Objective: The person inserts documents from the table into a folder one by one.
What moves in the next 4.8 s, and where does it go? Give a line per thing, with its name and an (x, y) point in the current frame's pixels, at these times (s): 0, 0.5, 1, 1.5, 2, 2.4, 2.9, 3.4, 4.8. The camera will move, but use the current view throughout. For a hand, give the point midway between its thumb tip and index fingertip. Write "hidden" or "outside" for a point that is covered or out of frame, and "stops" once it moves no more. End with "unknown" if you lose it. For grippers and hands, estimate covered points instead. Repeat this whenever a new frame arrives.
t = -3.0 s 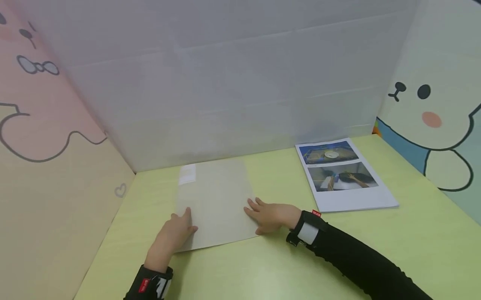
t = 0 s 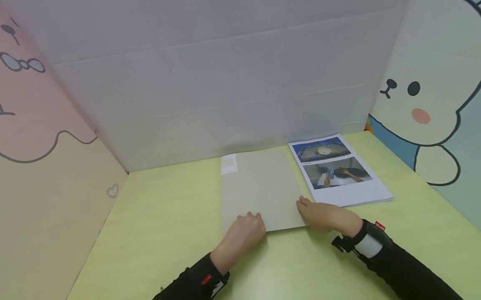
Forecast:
beige clip folder: (261, 191) (262, 187) (254, 184) (242, 194) (227, 194) (223, 197) (223, 199) (226, 199) (229, 202)
left hand: (257, 217) (256, 217) (245, 207) (219, 213) (161, 197) (171, 205) (189, 214) (204, 211) (224, 213)
right hand: (303, 212) (306, 204) (287, 214) (262, 213) (259, 212) unknown

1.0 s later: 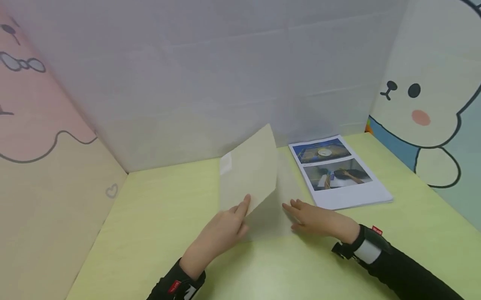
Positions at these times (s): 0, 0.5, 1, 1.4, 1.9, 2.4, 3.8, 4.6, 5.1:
beige clip folder: (254, 185) (242, 195) (227, 195) (223, 198) (223, 200) (226, 200) (229, 203) stops
left hand: (245, 209) (219, 214) (161, 198) (170, 206) (189, 215) (204, 212) (224, 214) (229, 214) (228, 214)
right hand: (287, 216) (262, 214) (259, 213) unknown

